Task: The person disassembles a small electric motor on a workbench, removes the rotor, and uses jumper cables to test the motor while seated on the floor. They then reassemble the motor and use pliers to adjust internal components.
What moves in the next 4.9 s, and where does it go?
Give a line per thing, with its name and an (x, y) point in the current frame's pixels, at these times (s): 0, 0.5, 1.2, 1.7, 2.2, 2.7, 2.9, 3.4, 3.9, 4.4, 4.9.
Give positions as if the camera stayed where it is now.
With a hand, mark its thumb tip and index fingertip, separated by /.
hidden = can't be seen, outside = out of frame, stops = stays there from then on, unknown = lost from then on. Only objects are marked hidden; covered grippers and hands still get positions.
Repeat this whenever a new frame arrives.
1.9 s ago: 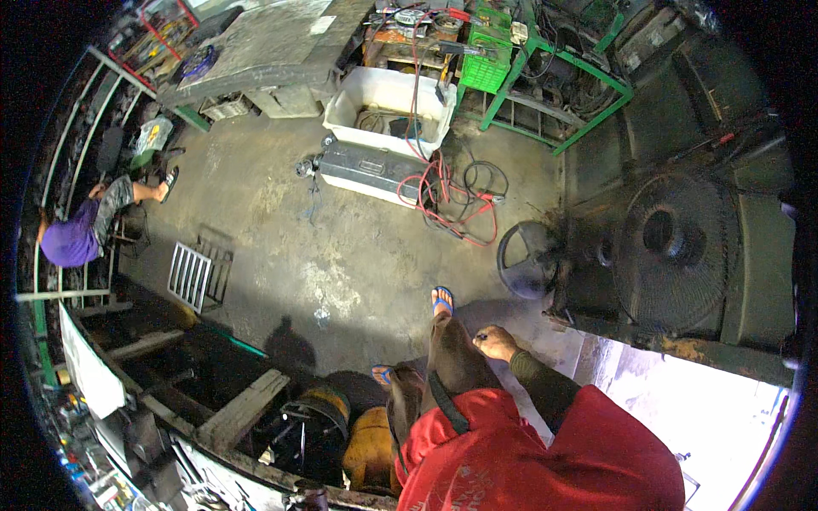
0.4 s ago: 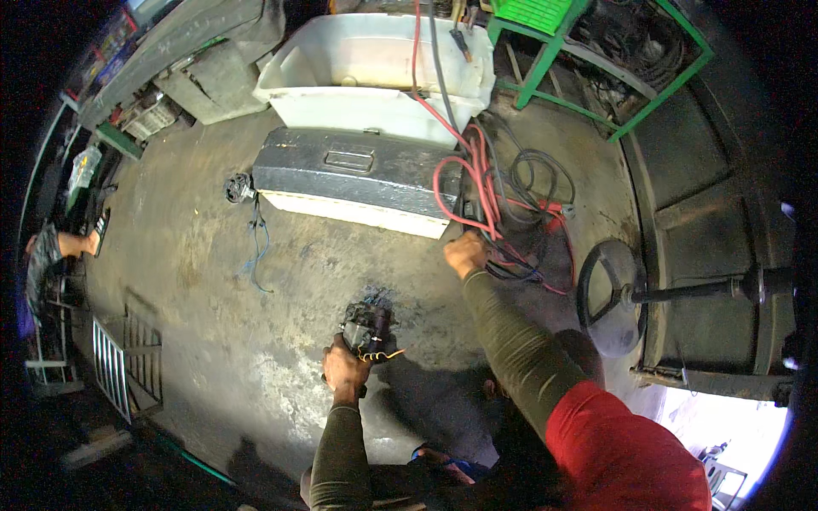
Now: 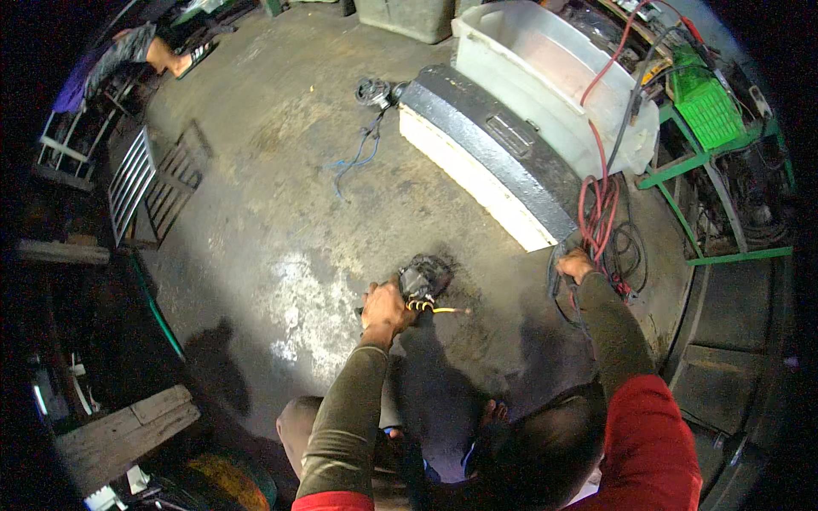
starter motor: (414, 286) (411, 286) (411, 295) (410, 303) (406, 315) (404, 314) (404, 313) (399, 310) (393, 308) (413, 308) (423, 306)
black jumper cable clamp: (562, 259) (470, 403) (410, 383) (404, 385) (420, 389) (420, 389) (420, 389) (420, 389) (420, 389) (420, 389) hidden
red jumper cable clamp: (620, 290) (620, 290) (620, 290) (620, 290) (620, 290) (618, 288) (624, 287) (585, 342) (586, 336) (679, 356) hidden
left hand: (409, 316)/(394, 286) (411, 310)/(389, 279) (406, 317)/(393, 292) (409, 329)/(392, 295) (400, 340)/(387, 303) (398, 341)/(384, 302) (398, 336)/(384, 302) (385, 323)/(379, 296) (383, 323)/(375, 294) (402, 329)/(396, 296) (412, 312)/(410, 281)
right hand: (559, 272)/(560, 269) (494, 411)/(481, 403) (410, 404)/(412, 395) (400, 399)/(392, 380) (576, 321)/(566, 321) (605, 294)/(612, 301) (624, 296)/(635, 304) (578, 364)/(577, 361) (564, 349)/(561, 350) (667, 362)/(672, 367) (745, 285)/(754, 255)

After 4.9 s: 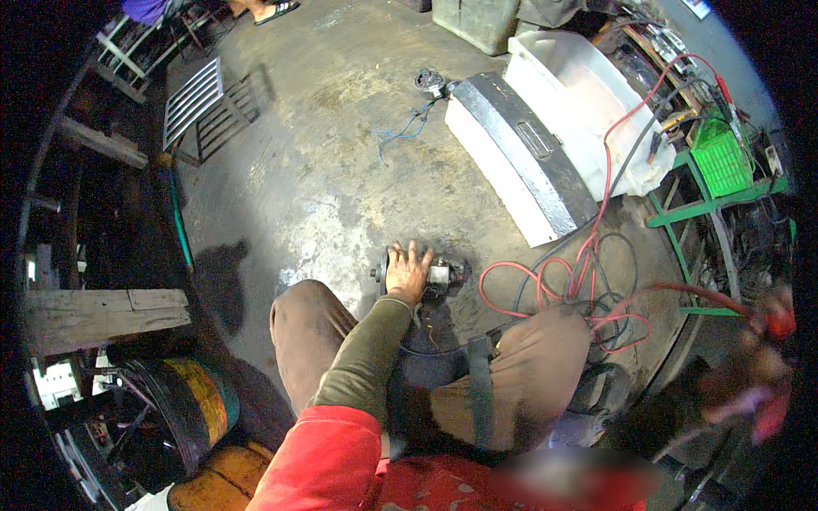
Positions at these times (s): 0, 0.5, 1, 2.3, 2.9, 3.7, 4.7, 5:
red jumper cable clamp: (771, 335) (473, 261) (461, 267) (463, 266) (463, 266) (464, 265) (474, 255) (489, 268)
right hand: (712, 274)/(723, 254) (485, 254)/(487, 248) (473, 263)/(477, 258) (473, 259)/(477, 256) (474, 260)/(478, 255) (474, 258)/(478, 255) (484, 254)/(490, 249) (496, 263)/(499, 257)

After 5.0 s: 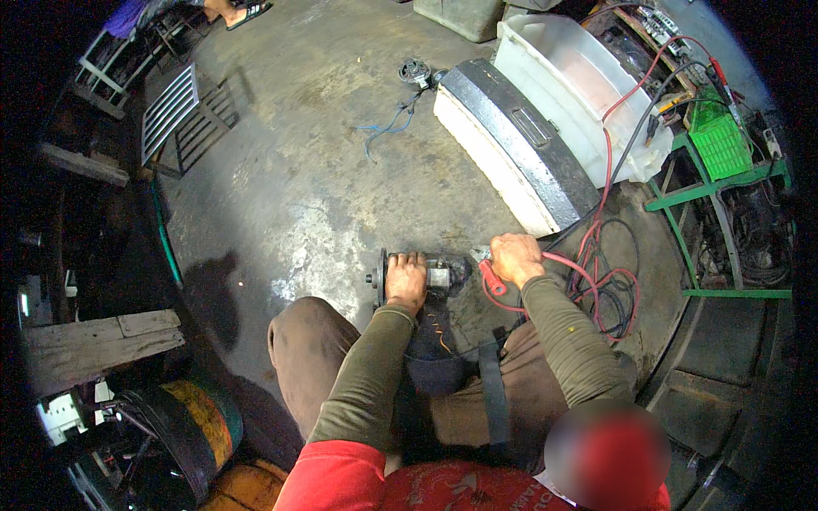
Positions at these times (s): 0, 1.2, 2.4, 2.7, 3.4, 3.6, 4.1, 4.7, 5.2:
red jumper cable clamp: (491, 266) (487, 252) (479, 252) (464, 262) (475, 242) (470, 256) (462, 253) (462, 250) (472, 246)
right hand: (497, 259)/(499, 252) (488, 251)/(491, 253) (486, 246)/(488, 245) (475, 258)/(472, 252) (483, 246)/(484, 239) (481, 253)/(484, 249) (470, 253)/(471, 246) (464, 253)/(467, 250) (486, 253)/(485, 240)

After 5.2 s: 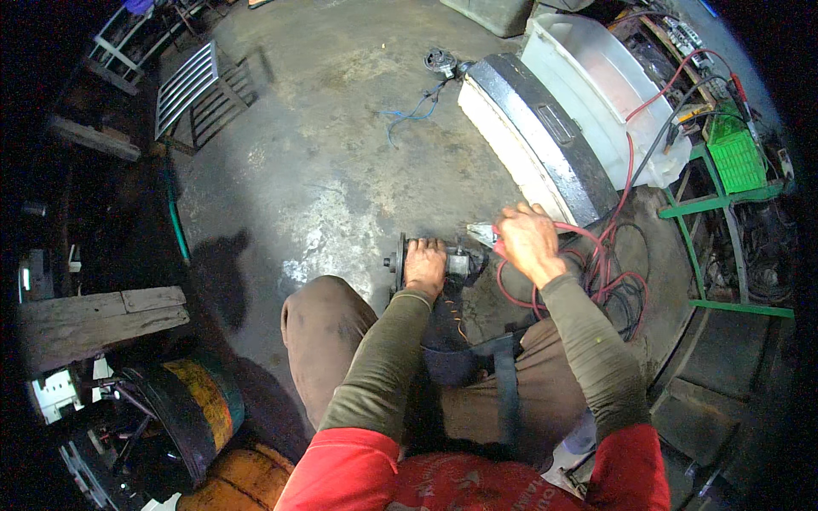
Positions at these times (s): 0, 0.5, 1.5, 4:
red jumper cable clamp: (492, 238) (481, 248) (577, 224) hidden
right hand: (505, 245)/(505, 233) (490, 246)/(492, 241) (582, 220)/(587, 202) (242, 233)/(251, 216)

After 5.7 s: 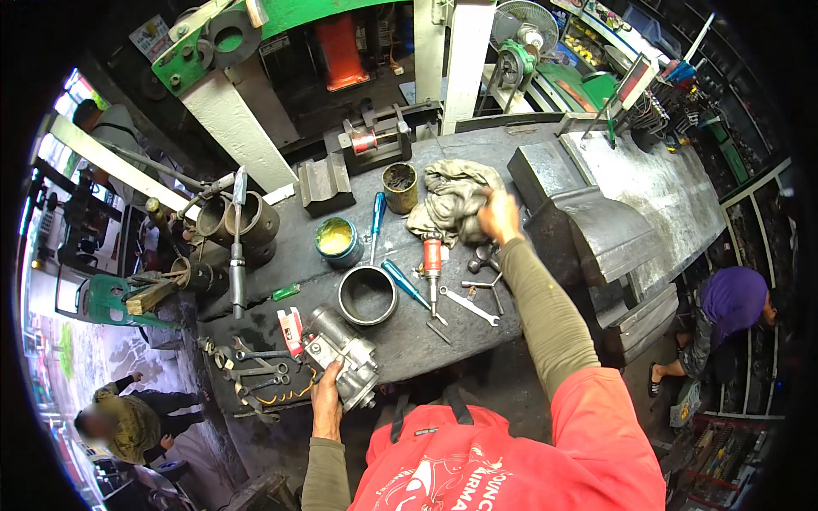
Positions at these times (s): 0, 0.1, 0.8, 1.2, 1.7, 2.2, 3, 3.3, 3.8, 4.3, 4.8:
dirty beige rag: (460, 195) (467, 175) (482, 176) stops
long-nose pliers: hidden hidden (429, 207) (430, 208) (466, 193) (433, 387) (400, 414) (400, 414) (397, 412) stops
right hand: (484, 204)/(481, 185) (501, 162)/(496, 144) (468, 199)/(461, 181) (450, 216)/(451, 196) (487, 207)/(480, 208) (438, 397)/(429, 397) (417, 418)/(407, 431) (422, 421)/(406, 432) (423, 418)/(404, 432) (419, 419)/(414, 424) (408, 428)/(404, 420)

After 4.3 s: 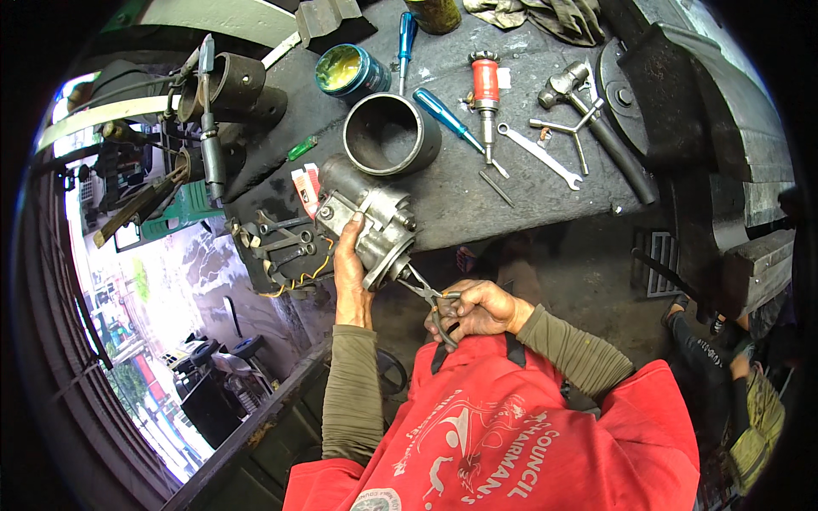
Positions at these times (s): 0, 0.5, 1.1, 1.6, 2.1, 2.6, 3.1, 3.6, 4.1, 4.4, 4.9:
starter motor: (367, 221) (366, 219) (370, 220) (370, 219) (370, 213) (370, 211) (371, 214) (370, 225) (359, 248) (368, 241) (363, 238)
long-nose pliers: (432, 298) (433, 293) (430, 288) (430, 289) (430, 292) (509, 247) (533, 95) (511, 107) stops
Y-shaped socket wrench: (574, 132) (574, 132) (574, 132) (574, 132) (574, 132) (574, 132) (574, 132) (574, 132) (579, 125) (475, 122) (262, 247)
left hand: (356, 216)/(369, 208) (359, 214)/(371, 208) (359, 215)/(373, 211) (363, 214)/(375, 209) (365, 213)/(375, 206) (365, 211)/(374, 203) (370, 218)/(378, 211) (357, 229)/(374, 213) (366, 253)/(381, 225) (378, 243)/(397, 222) (350, 241)/(357, 222)
right hand: (461, 309)/(453, 316) (446, 318)/(446, 305) (443, 319)/(445, 307) (448, 318)/(445, 318) (451, 316)/(445, 323) (515, 271)/(522, 255) (552, 135)/(561, 109) (624, 130)/(629, 114) (597, 137)/(599, 126) (551, 105)/(553, 106) (405, 187)/(440, 152)

